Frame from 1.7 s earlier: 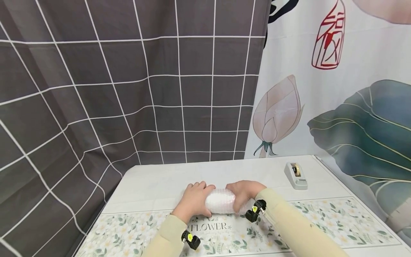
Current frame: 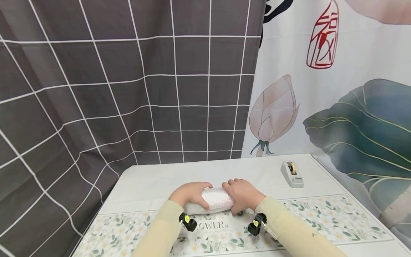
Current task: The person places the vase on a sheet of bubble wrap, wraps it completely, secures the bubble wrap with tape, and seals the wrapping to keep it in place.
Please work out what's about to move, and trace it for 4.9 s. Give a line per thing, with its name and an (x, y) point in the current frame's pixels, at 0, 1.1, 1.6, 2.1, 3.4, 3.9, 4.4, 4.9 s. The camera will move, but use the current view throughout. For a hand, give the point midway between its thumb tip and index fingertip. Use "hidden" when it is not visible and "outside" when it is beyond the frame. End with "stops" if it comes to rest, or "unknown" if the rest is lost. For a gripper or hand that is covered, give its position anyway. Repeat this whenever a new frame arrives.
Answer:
piece of clear tape: hidden hidden hidden hidden hidden (257, 186) (218, 203) (217, 205)
left hand: (214, 202) (213, 201) (216, 200) (216, 201) (215, 201) (217, 198) (214, 191) (214, 192)
right hand: (233, 202) (269, 164) (299, 179) (298, 179) unknown

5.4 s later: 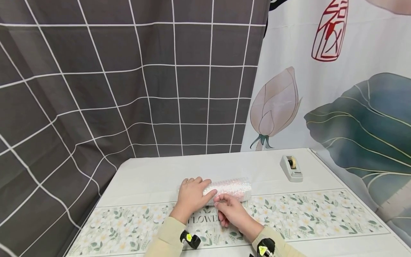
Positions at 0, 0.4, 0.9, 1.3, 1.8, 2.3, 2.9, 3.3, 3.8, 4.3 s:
pink vase in bubble wrap: (217, 191) (217, 191) (217, 191) (217, 191) (217, 192) (217, 192) (217, 192) (216, 187) (214, 187) (216, 179)
left hand: (216, 187) (216, 188) (216, 188) (216, 188) (216, 188) (216, 187) (211, 183) (209, 181) (213, 179) (211, 175)
right hand: (217, 205) (217, 207) (215, 220) (217, 204) (219, 215) (233, 178) (228, 188) (231, 187) (231, 177) (230, 169)

